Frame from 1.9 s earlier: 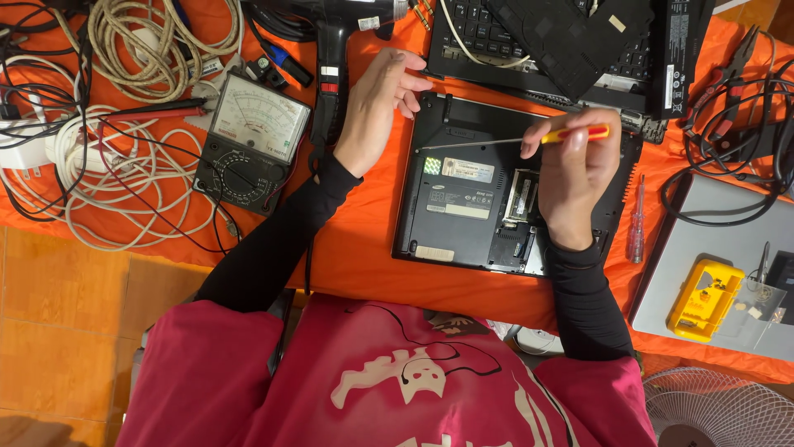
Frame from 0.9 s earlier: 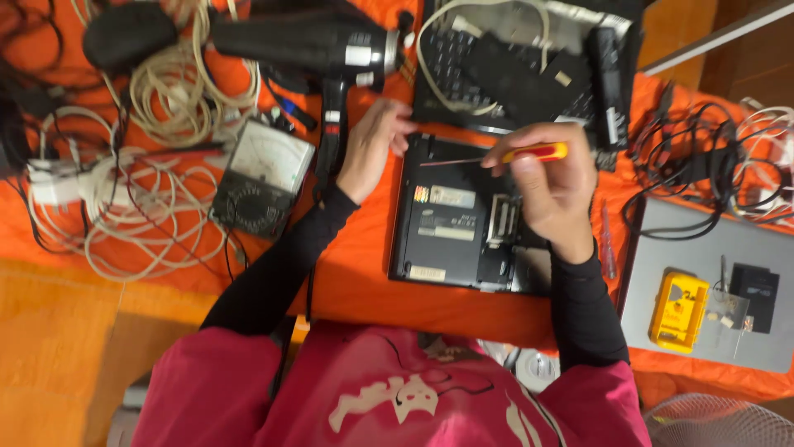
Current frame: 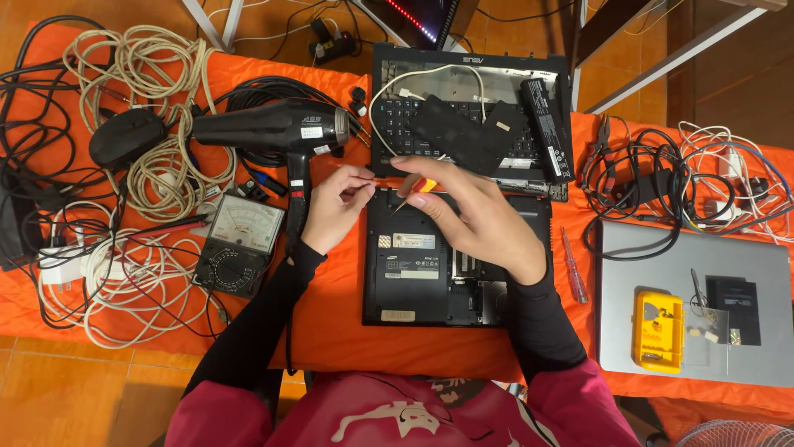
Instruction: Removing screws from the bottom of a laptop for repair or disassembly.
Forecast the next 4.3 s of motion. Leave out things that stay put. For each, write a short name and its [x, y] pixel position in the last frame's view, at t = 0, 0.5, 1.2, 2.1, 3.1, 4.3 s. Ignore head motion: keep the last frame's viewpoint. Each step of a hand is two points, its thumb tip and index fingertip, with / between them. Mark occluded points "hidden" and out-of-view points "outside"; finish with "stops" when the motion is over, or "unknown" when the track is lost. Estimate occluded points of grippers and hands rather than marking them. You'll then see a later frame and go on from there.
yellow and red screwdriver: [417, 192] [420, 195] [420, 195] [413, 191] [430, 181] [436, 174]
left hand: [370, 188]/[371, 177] [371, 190]/[370, 179] [374, 189]/[374, 182] [377, 196]/[377, 186] [373, 200]/[375, 192] [379, 219]/[378, 194]
right hand: [410, 203]/[400, 162] [418, 207]/[409, 166] [412, 205]/[407, 160] [404, 200]/[390, 161] [426, 188]/[407, 149] [427, 183]/[414, 141]

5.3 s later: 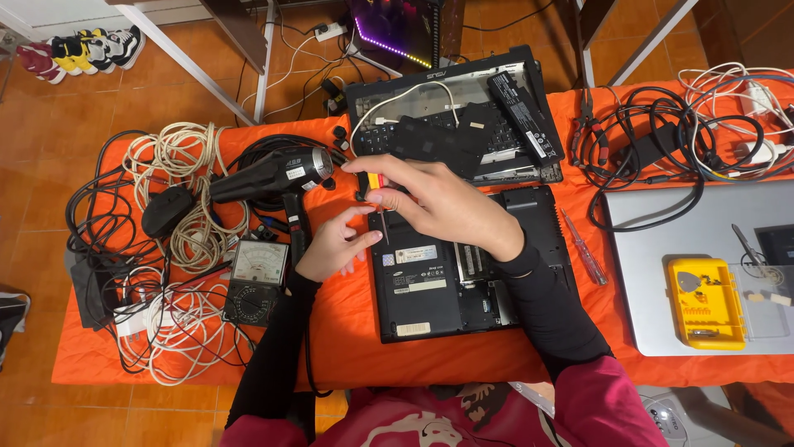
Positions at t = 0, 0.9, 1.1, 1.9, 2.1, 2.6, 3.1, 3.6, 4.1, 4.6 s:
yellow and red screwdriver: [375, 187] [377, 192] [376, 191] [376, 195] [371, 198] [372, 200] [376, 202] [379, 208] [374, 219] [372, 222]
right hand: [372, 201]/[348, 164] [373, 204]/[348, 169] [372, 204]/[349, 169] [370, 208]/[353, 179] [368, 212]/[351, 181] [367, 214]/[354, 185] [373, 213]/[361, 190] [377, 216]/[366, 194] [375, 221]/[374, 207] [373, 228]/[367, 214]

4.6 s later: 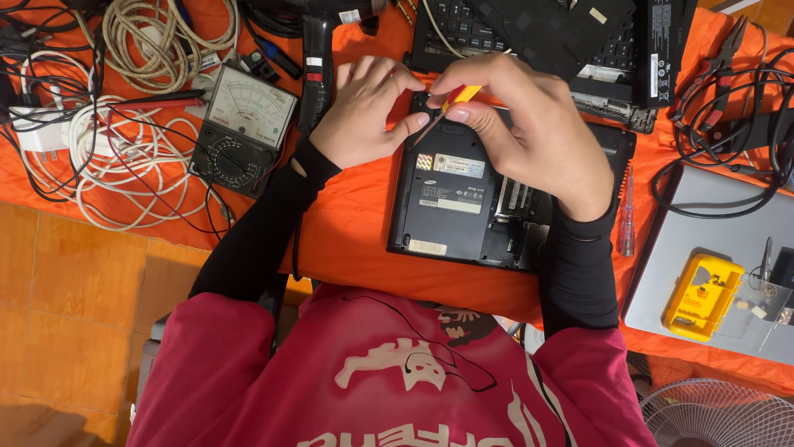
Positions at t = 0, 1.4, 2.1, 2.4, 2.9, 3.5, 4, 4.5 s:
yellow and red screwdriver: [452, 104] [447, 130] hidden hidden hidden hidden hidden hidden
right hand: [448, 113]/[450, 90] [452, 153]/[426, 117] [450, 151]/[434, 128] [471, 138]/[429, 115] [449, 148]/[427, 124] [446, 159]/[430, 129] [451, 149]/[420, 123] [444, 155]/[425, 126]

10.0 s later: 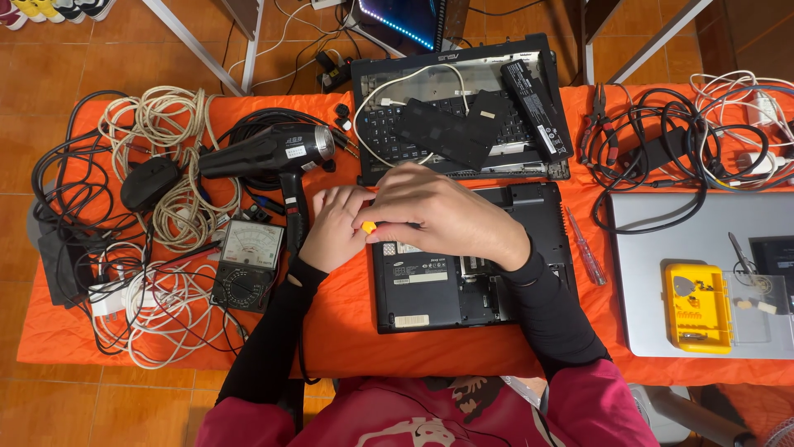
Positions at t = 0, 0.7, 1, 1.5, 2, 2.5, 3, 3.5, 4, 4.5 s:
yellow and red screwdriver: [368, 227] [370, 227] [371, 226] [368, 224] [366, 213] [371, 208] [371, 211] [374, 209] [370, 212] [371, 217]
right hand: [374, 249]/[359, 226] [372, 248]/[350, 224] [372, 247]/[357, 229] [371, 247]/[361, 224] [368, 227]/[366, 210] [369, 221]/[367, 200] [368, 226]/[346, 200] [374, 227]/[353, 210] [374, 223]/[347, 200] [376, 223]/[354, 216]

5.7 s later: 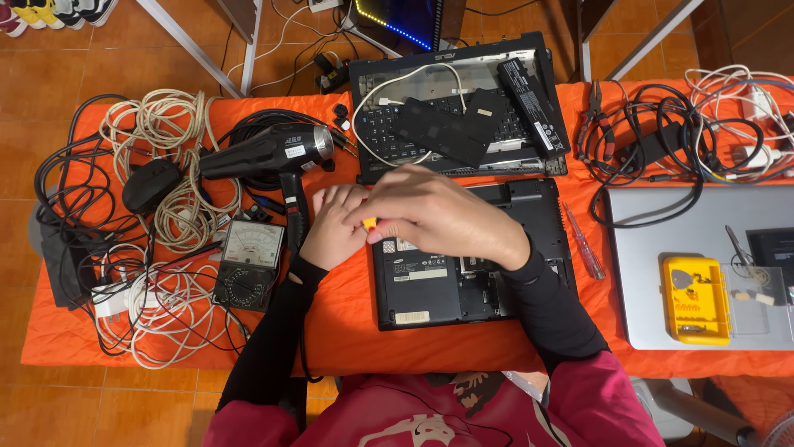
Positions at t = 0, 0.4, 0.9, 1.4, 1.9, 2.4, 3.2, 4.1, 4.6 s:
yellow and red screwdriver: [370, 223] [451, 173] [757, 210] outside outside outside outside outside [709, 239]
left hand: [369, 224]/[373, 195] [374, 207]/[370, 194] [372, 184]/[373, 174] [368, 175]/[370, 168] [368, 175]/[370, 168] [375, 174]/[372, 167] [376, 174]/[373, 169] [391, 173]/[392, 166] [371, 174]/[368, 168]
right hand: [373, 245]/[352, 224] [431, 198]/[434, 175] outside outside outside outside outside outside [790, 275]/[779, 252]

